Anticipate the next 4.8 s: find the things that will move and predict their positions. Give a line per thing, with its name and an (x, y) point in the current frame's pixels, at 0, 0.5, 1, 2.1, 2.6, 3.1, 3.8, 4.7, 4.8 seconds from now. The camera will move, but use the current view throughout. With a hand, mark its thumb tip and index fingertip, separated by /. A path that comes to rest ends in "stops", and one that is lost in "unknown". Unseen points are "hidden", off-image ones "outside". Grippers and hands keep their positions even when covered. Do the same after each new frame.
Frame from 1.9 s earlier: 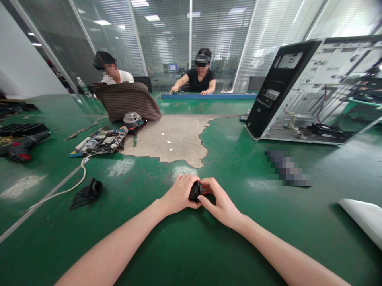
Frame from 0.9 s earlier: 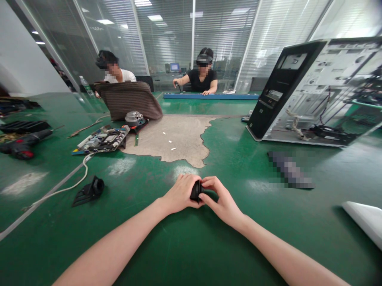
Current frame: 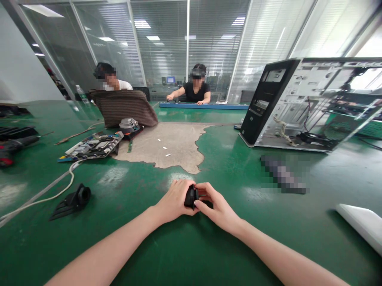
left hand: (195, 207)/(196, 187) (198, 211)/(196, 189) (199, 211)/(195, 190) (198, 209)/(194, 189) (198, 210)/(193, 187) (199, 214)/(195, 190) (200, 219)/(195, 191) stops
right hand: (197, 203)/(194, 191) (196, 201)/(194, 192) (195, 204)/(196, 196) (197, 206)/(198, 195) (203, 197)/(205, 190) (192, 204)/(194, 194) (194, 206)/(194, 199) (195, 205)/(194, 197) (195, 203)/(195, 196)

